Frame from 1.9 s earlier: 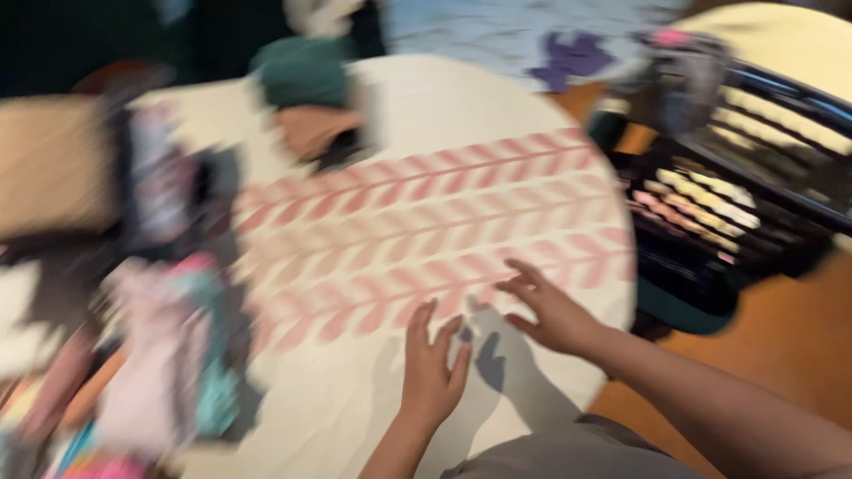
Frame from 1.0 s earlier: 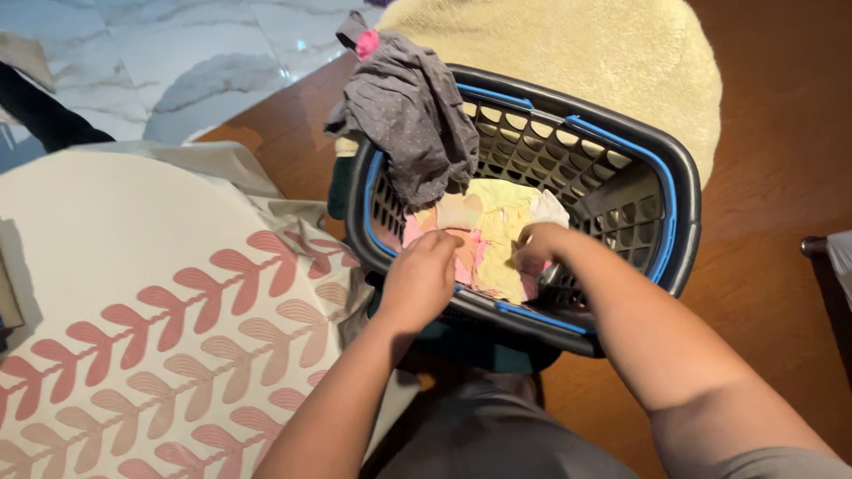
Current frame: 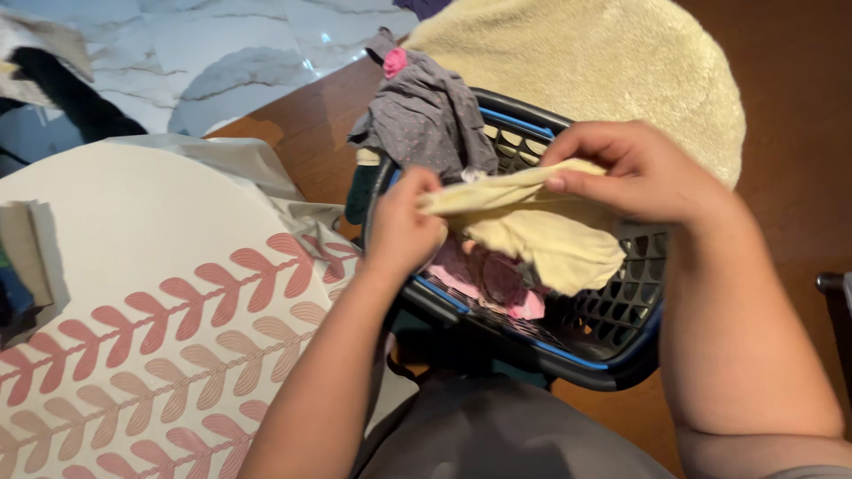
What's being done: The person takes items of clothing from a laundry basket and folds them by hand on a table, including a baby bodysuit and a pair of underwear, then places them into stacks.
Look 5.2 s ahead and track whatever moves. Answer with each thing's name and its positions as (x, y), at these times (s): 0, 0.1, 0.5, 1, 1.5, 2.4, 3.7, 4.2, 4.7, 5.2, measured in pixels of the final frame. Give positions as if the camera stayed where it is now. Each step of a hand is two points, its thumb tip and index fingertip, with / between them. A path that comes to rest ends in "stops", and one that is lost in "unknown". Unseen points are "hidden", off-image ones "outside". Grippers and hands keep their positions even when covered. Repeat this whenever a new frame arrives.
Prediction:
yellow dotted baby bodysuit: (539, 224) (503, 211) (371, 291) (192, 409) (270, 407) (305, 435) (449, 347) (418, 347) (406, 353) (377, 407)
left hand: (431, 213)/(432, 193) (386, 202)/(382, 184) (219, 348)/(213, 333) outside/(128, 468) outside/(273, 460) (247, 440)/(273, 418) (416, 389)/(421, 353) (323, 362)/(379, 308) (362, 400)/(386, 340) (318, 405)/(368, 369)
right hand: (552, 190)/(542, 174) (566, 197)/(550, 164) (469, 273)/(428, 249) (275, 345)/(245, 338) (303, 442)/(305, 429) (330, 445)/(327, 428) (502, 300)/(476, 296) (459, 331)/(452, 304) (455, 307)/(457, 303) (397, 372)/(380, 351)

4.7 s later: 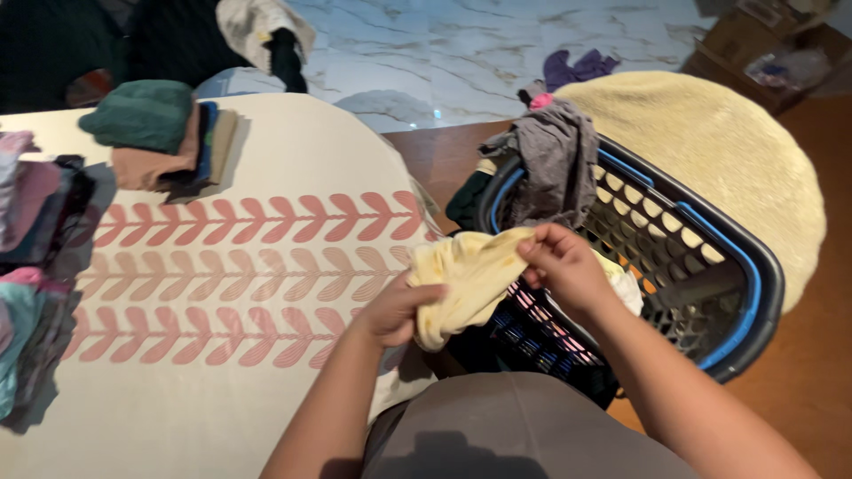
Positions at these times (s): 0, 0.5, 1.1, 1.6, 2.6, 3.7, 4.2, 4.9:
yellow dotted baby bodysuit: (466, 279) (430, 312) (374, 322) (295, 347) (281, 346) (58, 202) (249, 367) (290, 254)
left hand: (434, 283)/(455, 260) (398, 275)/(442, 267) (342, 322)/(365, 296) (292, 345)/(315, 319) (215, 360)/(210, 343) outside (154, 367)/(179, 340) (277, 320)/(256, 297)
right hand: (522, 250)/(522, 250) (462, 280)/(453, 261) (390, 264)/(380, 268) (324, 323)/(327, 311) (366, 311)/(369, 297) (220, 131)/(196, 105) (324, 300)/(315, 291) (364, 288)/(366, 260)

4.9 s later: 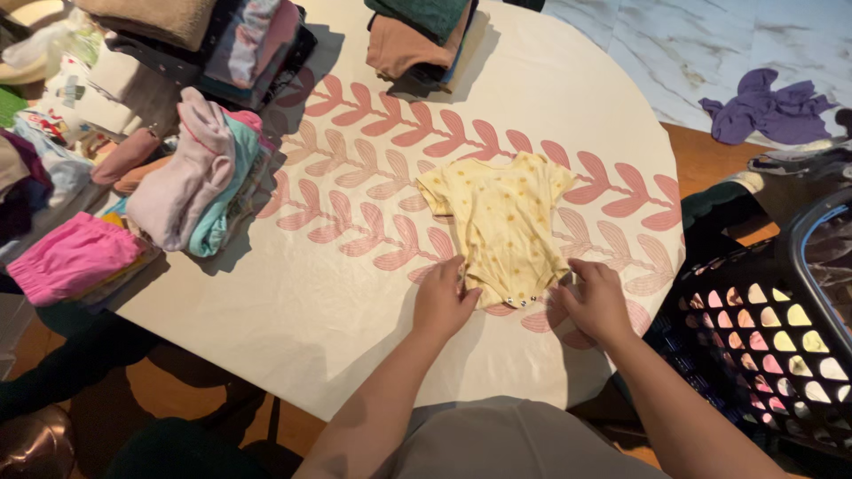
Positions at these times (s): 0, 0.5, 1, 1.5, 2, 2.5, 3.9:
yellow dotted baby bodysuit: (503, 229) (501, 225) (516, 271) (524, 178) (487, 263) (486, 272) (472, 274)
left hand: (476, 291)/(464, 260) (452, 268)/(449, 264) (422, 247)/(426, 231) (449, 186)/(432, 157) (448, 343)/(419, 296) (454, 303)/(454, 275) (470, 238)/(461, 222)
right hand: (561, 290)/(572, 263) (567, 264)/(569, 253) (619, 232)/(606, 226) (631, 197)/(628, 191) (533, 315)/(530, 310) (572, 274)/(579, 262) (510, 206)/(500, 194)

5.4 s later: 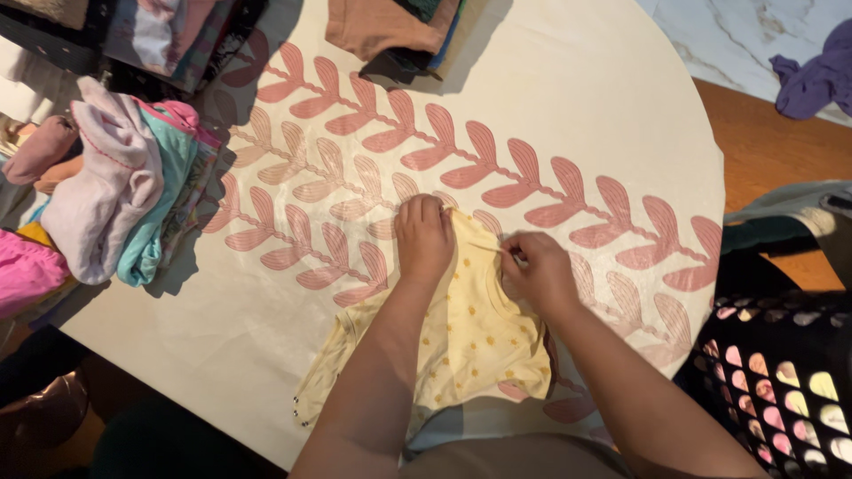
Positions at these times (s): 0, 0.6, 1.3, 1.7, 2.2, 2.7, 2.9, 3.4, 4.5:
yellow dotted baby bodysuit: (450, 333) (421, 317) (426, 330) (446, 330) (441, 342) (463, 336) (469, 339) (483, 328) (492, 296)
left hand: (449, 212)/(439, 205) (507, 338)/(500, 314) (506, 345)/(499, 322) (551, 339)/(571, 332) (510, 336)/(527, 316) (464, 321)/(454, 279) (450, 338)/(443, 297) (392, 393)/(412, 366) (465, 311)/(459, 318)
right hand: (502, 253)/(509, 245) (524, 339)/(527, 330) (544, 392)/(554, 371) (570, 397)/(576, 381) (574, 415)/(578, 391) (515, 334)/(546, 283) (499, 345)/(522, 294) (533, 439)/(516, 404) (491, 363)/(498, 349)

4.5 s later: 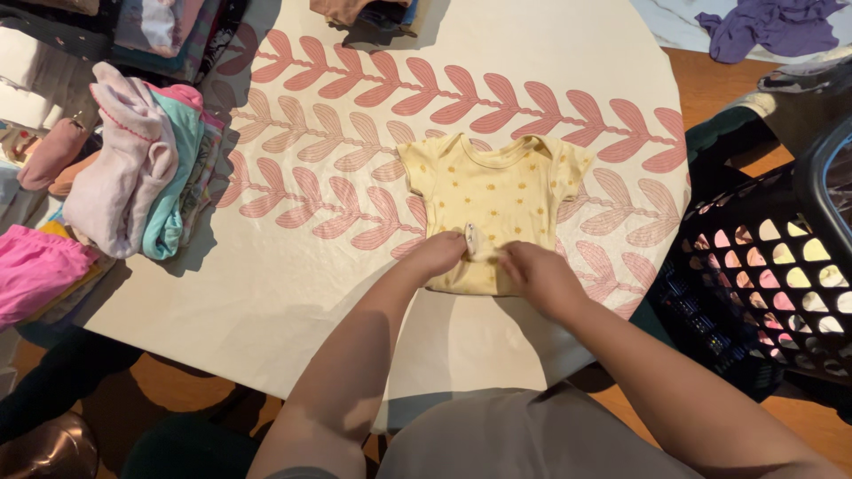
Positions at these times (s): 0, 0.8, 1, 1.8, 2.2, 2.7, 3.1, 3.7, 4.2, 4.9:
yellow dotted baby bodysuit: (490, 213) (490, 220) (490, 225) (484, 226) (485, 232) (505, 249) (510, 246) (511, 235) (504, 237) (484, 242)
left hand: (468, 236)/(464, 249) (421, 291)/(429, 271) (445, 313)/(459, 286) (489, 348)/(487, 303) (511, 321)/(515, 275) (544, 163)/(536, 147) (536, 169)/(542, 162) (543, 143)/(530, 142) (532, 156)/(522, 157) (420, 197)/(390, 186)
right hand: (501, 264)/(505, 254) (558, 306)/(547, 278) (524, 290)/(532, 250) (480, 288)/(476, 249) (529, 244)/(533, 215) (552, 212)/(577, 200) (561, 207)/(580, 198) (537, 226)/(532, 212) (544, 229)/(530, 205) (499, 198)/(479, 173)

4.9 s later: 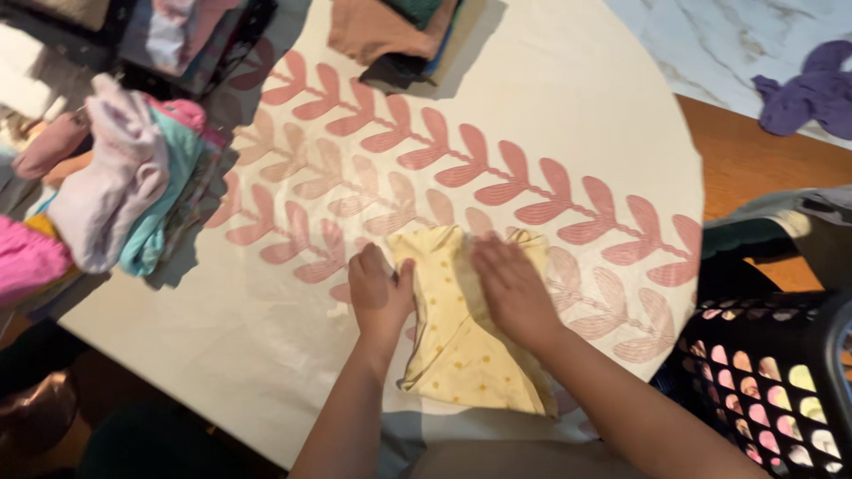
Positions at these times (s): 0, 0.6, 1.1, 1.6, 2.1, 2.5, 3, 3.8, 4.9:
yellow dotted baby bodysuit: (469, 326) (463, 330) (472, 327) (467, 327) (466, 328) (476, 326) (480, 326) (486, 360) (479, 367)
left hand: (412, 262)/(382, 245) (416, 282)/(408, 277) (441, 299)/(445, 282) (444, 279)/(437, 238) (451, 284)/(438, 234) (444, 284)/(449, 249) (442, 280)/(444, 255) (430, 354)/(430, 351) (414, 404)/(432, 392)
right hand: (493, 282)/(477, 252) (436, 252)/(430, 241) (448, 245)/(451, 217) (461, 234)/(452, 219) (473, 266)/(465, 234) (530, 271)/(520, 249) (529, 287)/(520, 255) (548, 387)/(542, 368) (537, 434)/(528, 394)

